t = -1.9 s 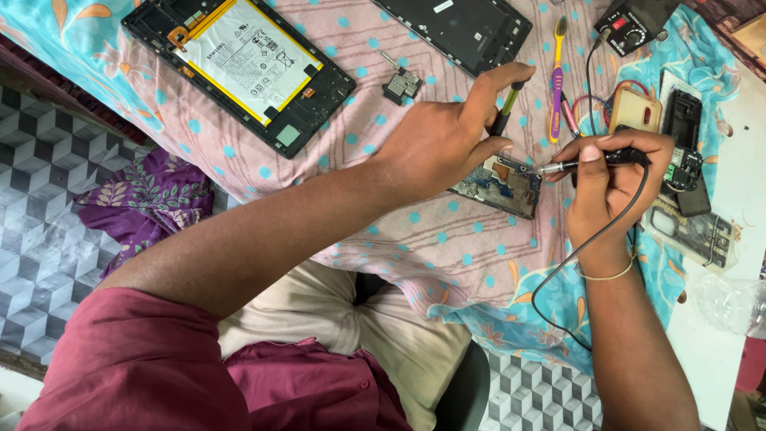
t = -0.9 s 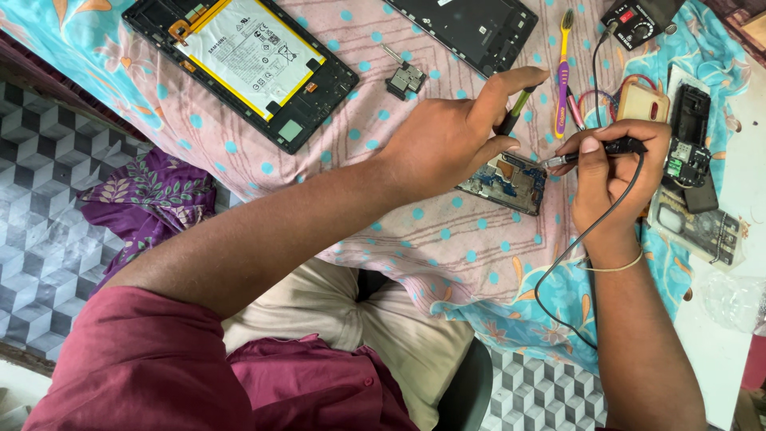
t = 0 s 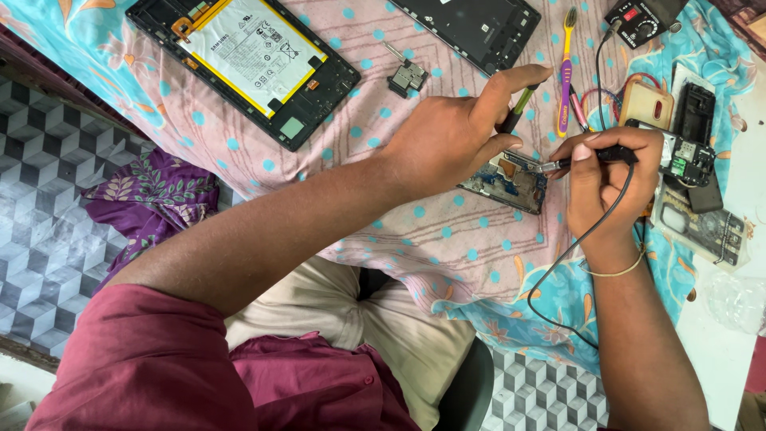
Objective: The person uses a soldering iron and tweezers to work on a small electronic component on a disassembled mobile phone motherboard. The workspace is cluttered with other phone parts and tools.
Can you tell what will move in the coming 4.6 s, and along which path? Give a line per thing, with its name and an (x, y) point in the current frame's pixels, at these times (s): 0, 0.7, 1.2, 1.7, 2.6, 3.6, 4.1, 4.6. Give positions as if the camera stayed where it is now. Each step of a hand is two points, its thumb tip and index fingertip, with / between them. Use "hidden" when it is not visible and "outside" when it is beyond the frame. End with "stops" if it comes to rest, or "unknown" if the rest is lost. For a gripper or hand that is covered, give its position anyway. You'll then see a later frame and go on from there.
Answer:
black corded soldering iron: (584, 159) (583, 160) (584, 158) (586, 157) (595, 154) (580, 145) (576, 144) (571, 142)
right hand: (582, 146)/(599, 147) (580, 147)/(599, 147) (580, 146)/(598, 147) (585, 144)/(603, 144) (593, 140)/(611, 141) (576, 135)/(598, 135) (571, 133)/(595, 134) (568, 129)/(592, 132)

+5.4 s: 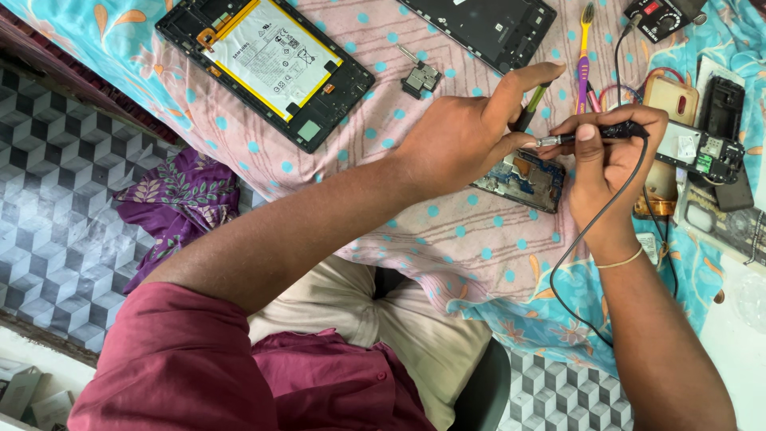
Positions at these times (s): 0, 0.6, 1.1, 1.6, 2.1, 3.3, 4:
black corded soldering iron: (584, 135) (586, 141) (577, 145) (573, 150) (564, 156) (571, 147) (573, 145)
right hand: (583, 126)/(607, 126) (582, 132)/(607, 130) (567, 141)/(591, 135) (566, 146)/(590, 141) (556, 155)/(579, 147) (564, 140)/(594, 140) (567, 138)/(595, 138)

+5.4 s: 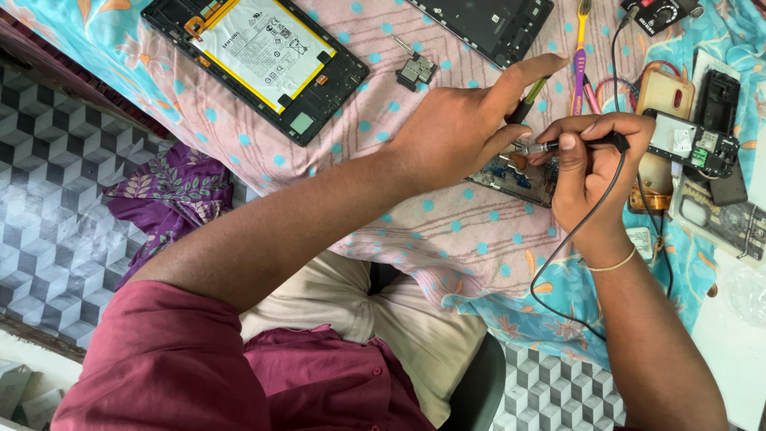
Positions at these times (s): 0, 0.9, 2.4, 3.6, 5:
right hand: (563, 136)/(592, 137) (572, 123)/(599, 129) (572, 130)/(601, 136) stops

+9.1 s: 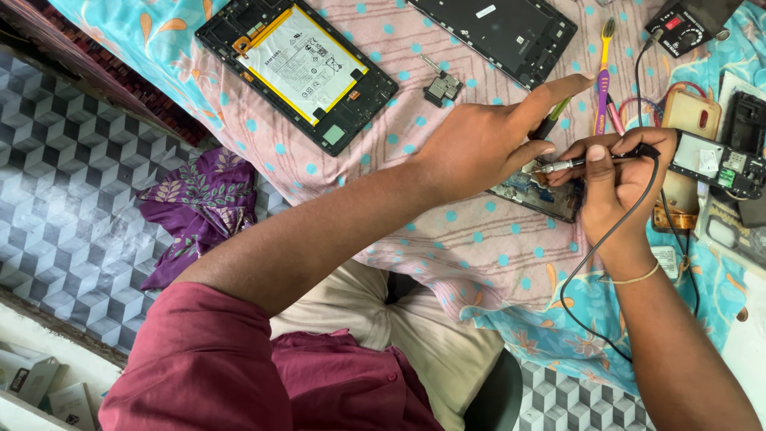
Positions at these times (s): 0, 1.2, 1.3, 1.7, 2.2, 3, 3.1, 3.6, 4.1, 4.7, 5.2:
black corded soldering iron: (595, 158) (577, 179) (577, 178) (573, 179) (570, 178) (566, 181) (567, 184) (565, 187) (648, 147) (653, 164) (598, 282)
left hand: (550, 151)/(577, 72) (546, 151)/(579, 74) (547, 150)/(579, 76) (546, 151)/(579, 78) (546, 150)/(581, 76) (545, 153)/(576, 79) (546, 153)/(577, 78) (542, 152)/(573, 80) (545, 148)/(571, 72) (554, 137)/(558, 70) (562, 132)/(596, 66)
right hand: (593, 144)/(621, 151) (567, 169)/(596, 170) (567, 170)/(596, 171) (564, 169)/(592, 173) (563, 169)/(591, 174) (557, 171)/(582, 174) (556, 174)/(584, 178) (553, 179)/(581, 181) (658, 129)/(678, 133) (642, 161)/(676, 169) (592, 290)/(616, 265)

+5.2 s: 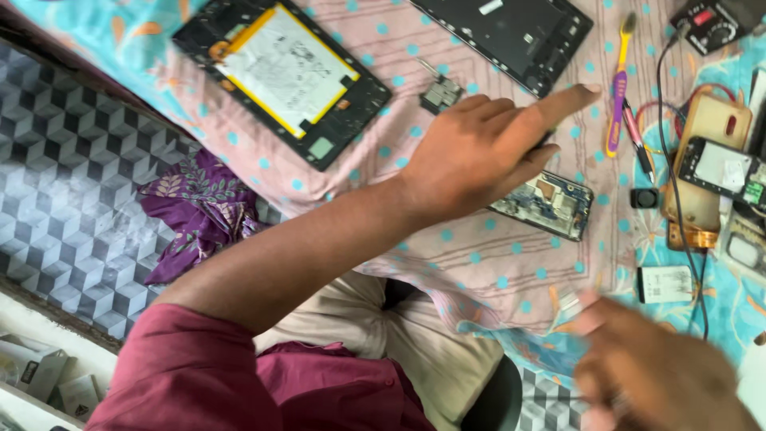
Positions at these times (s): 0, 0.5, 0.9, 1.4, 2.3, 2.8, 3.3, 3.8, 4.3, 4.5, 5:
black corded soldering iron: (584, 326) (612, 342) (689, 283) (738, 360) (729, 314) (679, 277) (630, 262) (600, 258) (602, 252) (609, 252) (607, 260)
green and black screwdriver: (546, 135) (548, 128) (602, 119) (611, 101) (606, 125) (584, 140) (581, 139) (578, 133) stops
left hand: (554, 150)/(589, 83) (548, 157)/(574, 95) (566, 168)/(596, 84) (588, 146)/(590, 64) (581, 166)/(603, 76) (575, 183)/(602, 97) (568, 182)/(594, 101) (562, 176)/(585, 98) (559, 185)/(585, 99) (557, 184)/(583, 97) (563, 181)/(586, 97)
right hand: (577, 334)/(605, 308) (627, 334)/(633, 303) (677, 289)/(685, 284) (742, 368)/(753, 363) (707, 306)/(707, 302) (669, 267)/(670, 270) (618, 258)/(662, 255) (589, 261)/(618, 253) (592, 255)/(616, 243) (595, 250)/(622, 245) (597, 256)/(624, 255)

